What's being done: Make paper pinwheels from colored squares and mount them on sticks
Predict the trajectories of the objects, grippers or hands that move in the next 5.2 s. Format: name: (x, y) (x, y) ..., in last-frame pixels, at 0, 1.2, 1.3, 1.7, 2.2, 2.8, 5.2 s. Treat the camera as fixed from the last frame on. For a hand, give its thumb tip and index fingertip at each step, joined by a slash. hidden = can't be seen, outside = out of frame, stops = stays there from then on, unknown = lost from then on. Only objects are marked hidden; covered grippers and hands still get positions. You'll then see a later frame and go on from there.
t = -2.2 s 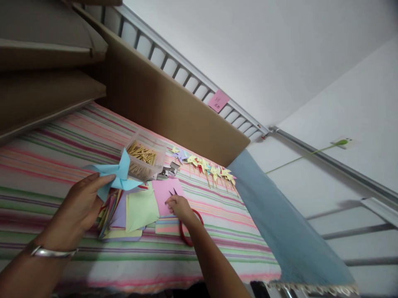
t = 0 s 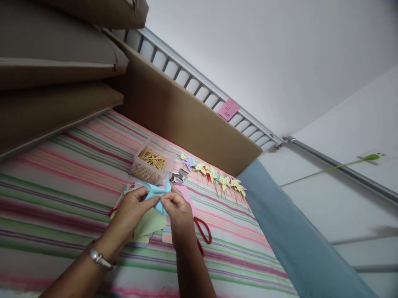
light blue paper pinwheel: (158, 195) (160, 196) (160, 196) (162, 198) (162, 198) (161, 196) (143, 172)
left hand: (161, 196)/(160, 195) (162, 197)/(156, 199) (162, 196)/(157, 198) (165, 198)/(162, 194) (164, 198)/(162, 194) (164, 196)/(161, 199) (142, 168)/(146, 166)

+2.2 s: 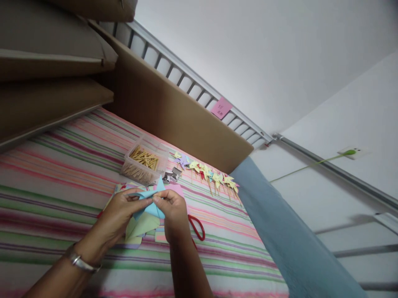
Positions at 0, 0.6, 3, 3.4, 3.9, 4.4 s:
light blue paper pinwheel: (152, 197) (152, 196) (133, 172) (130, 174) (142, 183) (174, 200)
left hand: (155, 197)/(153, 194) (154, 196)/(152, 198) (131, 168)/(136, 165) (133, 169)/(134, 168) (145, 181)/(142, 177) (173, 197)/(172, 195)

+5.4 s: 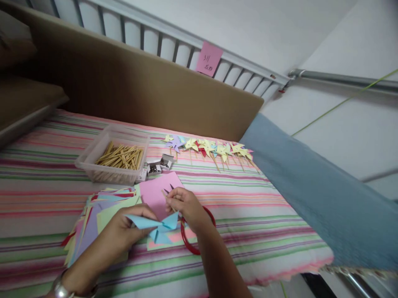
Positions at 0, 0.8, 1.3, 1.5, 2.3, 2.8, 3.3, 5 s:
light blue paper pinwheel: (159, 227) (150, 213) (149, 214) (148, 214) (148, 214) (148, 213) (147, 212) (160, 209)
thin wooden stick: (167, 199) (162, 204) (161, 202) (161, 203) (160, 204) (161, 204) (160, 204) hidden
left hand: (157, 223)/(157, 226) (154, 208)/(158, 207) (154, 207)/(158, 208) (153, 208)/(157, 209) (153, 208)/(157, 210) (154, 208)/(156, 209) (152, 207)/(152, 208) unknown
right hand: (167, 202)/(168, 202) (164, 204)/(166, 204) (163, 205)/(166, 205) (162, 206)/(166, 206) (162, 206)/(164, 206) (161, 205)/(164, 207) (160, 204)/(162, 207) (155, 203)/(157, 197)

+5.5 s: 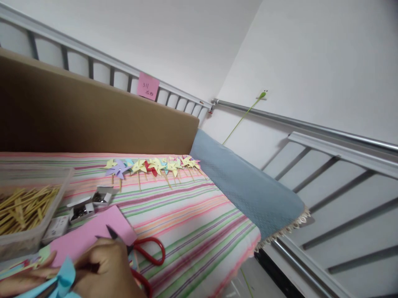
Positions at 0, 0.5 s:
light blue paper pinwheel: (61, 281) (9, 275)
right hand: (43, 282)/(57, 266) (85, 270)/(78, 277)

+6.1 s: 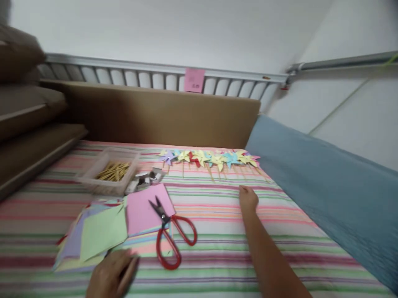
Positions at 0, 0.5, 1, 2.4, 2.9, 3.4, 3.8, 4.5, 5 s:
light green paper square: (104, 230) (104, 230) (104, 230) (114, 211) (95, 201) (94, 201) (87, 200) (89, 199) (80, 203)
red-handled scissors: (167, 223) (167, 223) (167, 223) (167, 223) (167, 223) (163, 224) (165, 225) (141, 210) (118, 250)
left hand: (136, 264)/(137, 259) (94, 244)/(96, 253) (75, 204)/(77, 204) (108, 207)/(118, 203) (95, 199)/(100, 196) (93, 200)/(96, 195) (86, 198)/(90, 194) (87, 197)/(92, 191) (76, 201)/(83, 195)
right hand: (240, 185)/(242, 184) (181, 209)/(183, 205) (125, 221)/(123, 223) (126, 209)/(132, 201) (171, 217)/(175, 206) (165, 238)/(168, 211) (171, 239)/(168, 213) (136, 222)/(137, 212) (98, 262)/(113, 257)

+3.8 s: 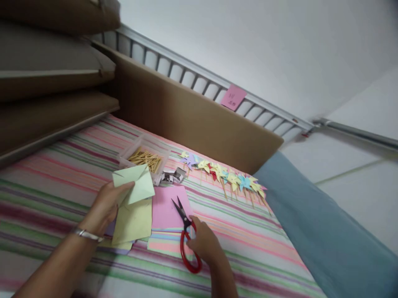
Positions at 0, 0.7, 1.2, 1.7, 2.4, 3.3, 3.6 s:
light green paper square: (134, 184) (137, 183) (128, 184) (131, 188) (138, 192) (135, 192) (133, 192)
red-handled scissors: (187, 227) (196, 214) (161, 243) (158, 244) (158, 240) (159, 241) (190, 227)
left hand: (140, 183)/(136, 178) (141, 183)/(139, 176) (130, 183)/(130, 177) (133, 189)/(134, 183) (138, 192)/(140, 186) (135, 192)/(136, 186) (132, 194)/(134, 187)
right hand: (195, 243)/(191, 217) (198, 226)/(188, 214) (149, 250)/(151, 246) (143, 248)/(146, 248) (141, 245)/(144, 244) (150, 250)/(147, 243) (181, 235)/(177, 217)

